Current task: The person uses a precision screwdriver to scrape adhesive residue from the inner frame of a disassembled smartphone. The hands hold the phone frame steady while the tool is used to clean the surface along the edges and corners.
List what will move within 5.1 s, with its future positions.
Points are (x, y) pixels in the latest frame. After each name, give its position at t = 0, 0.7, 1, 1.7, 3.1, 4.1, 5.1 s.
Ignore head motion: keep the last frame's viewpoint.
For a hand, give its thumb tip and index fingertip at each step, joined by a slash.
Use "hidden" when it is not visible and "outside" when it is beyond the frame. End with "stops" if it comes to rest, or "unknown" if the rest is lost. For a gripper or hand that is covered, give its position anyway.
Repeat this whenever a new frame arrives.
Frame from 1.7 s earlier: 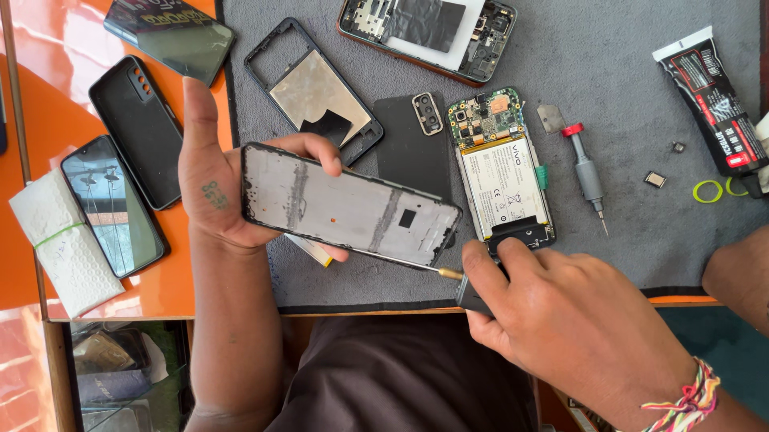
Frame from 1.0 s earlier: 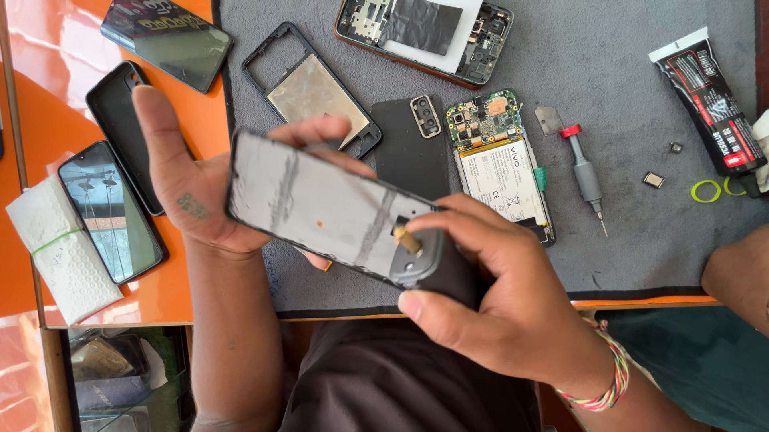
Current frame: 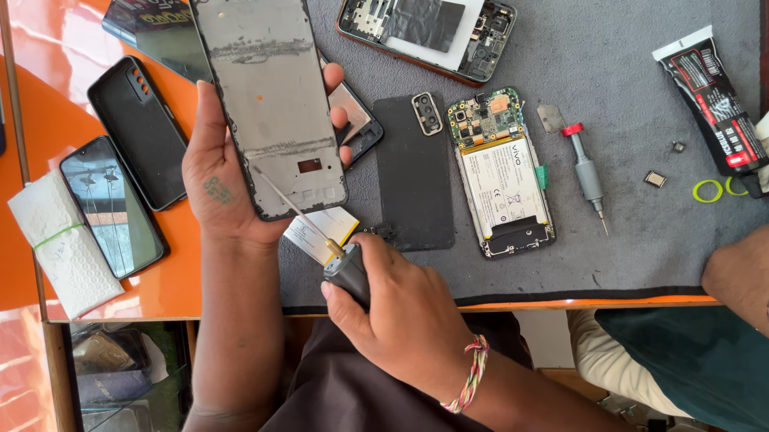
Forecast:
gray phone inner frame with black rim: (272, 98) (286, 121) (276, 116) (304, 127) (208, 89) (133, 101) (130, 109)
dark gray rotary tool with thin metal rod: (345, 266) (356, 266) (356, 273) (367, 272) (356, 270) (338, 280) (355, 285)
left hand: (199, 83)/(293, 65) (192, 88)/(318, 85) (156, 88)/(310, 82) (198, 77)/(338, 93) (82, 118)/(235, 68) (38, 190)/(155, 75) (43, 160)/(155, 79)
right hand: (328, 288)/(359, 242) (350, 293)/(381, 257) (355, 300)/(383, 261) (369, 305)/(387, 250) (352, 299)/(381, 260) (332, 308)/(365, 268) (349, 307)/(380, 261)

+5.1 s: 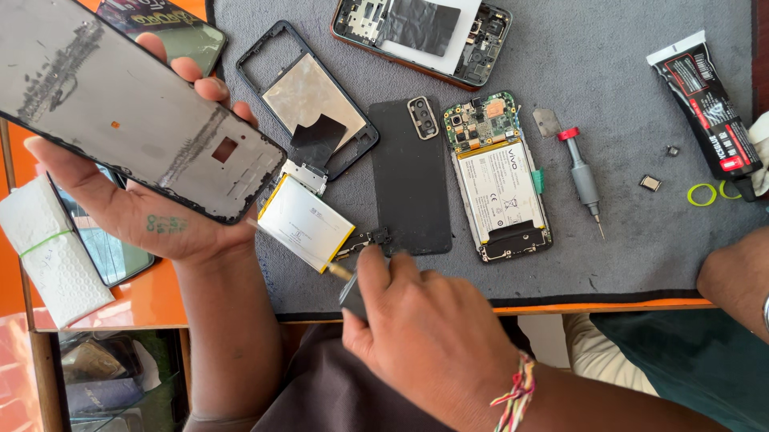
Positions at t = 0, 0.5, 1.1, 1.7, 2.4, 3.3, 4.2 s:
gray phone inner frame with black rim: (130, 110) (139, 109) (153, 101) (152, 106) (157, 103) (194, 106) (225, 127)
dark gray rotary tool with thin metal rod: (354, 289) (395, 252) (382, 231) (351, 221) (340, 208) (321, 163) (360, 218)
left hand: (41, 161)/(156, 81) (39, 149)/(180, 91) (77, 125)/(198, 84) (74, 139)/(191, 86) (73, 127)/(194, 78) (107, 124)/(223, 80) (143, 136)/(250, 85)
right hand: (349, 311)/(380, 265) (390, 281)/(430, 254) (374, 257)/(412, 236) (340, 243)/(384, 222) (327, 231)/(372, 204) (310, 187)/(359, 168) (345, 235)/(388, 218)

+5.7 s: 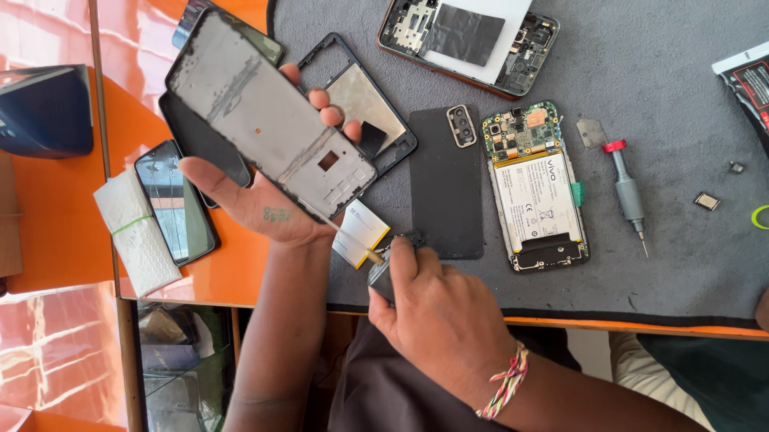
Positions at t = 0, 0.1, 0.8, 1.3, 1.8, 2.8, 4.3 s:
gray phone inner frame with black rim: (270, 116) (272, 117) (286, 120) (288, 119) (246, 89) (267, 91) (296, 136)
dark gray rotary tool with thin metal rod: (383, 272) (384, 262) (367, 258) (358, 251) (372, 265) (384, 267) (386, 274)
left hand: (174, 173)/(291, 84) (174, 172)/(293, 86) (188, 155)/(309, 89) (191, 152)/(315, 95) (131, 136)/(288, 76) (168, 136)/(307, 76) (187, 166)/(331, 108)
right hand: (373, 297)/(406, 252) (371, 284)/(406, 248) (358, 270)/(387, 223) (350, 264)/(378, 216) (366, 281)/(398, 224) (379, 272)/(410, 232) (376, 287)/(410, 242)

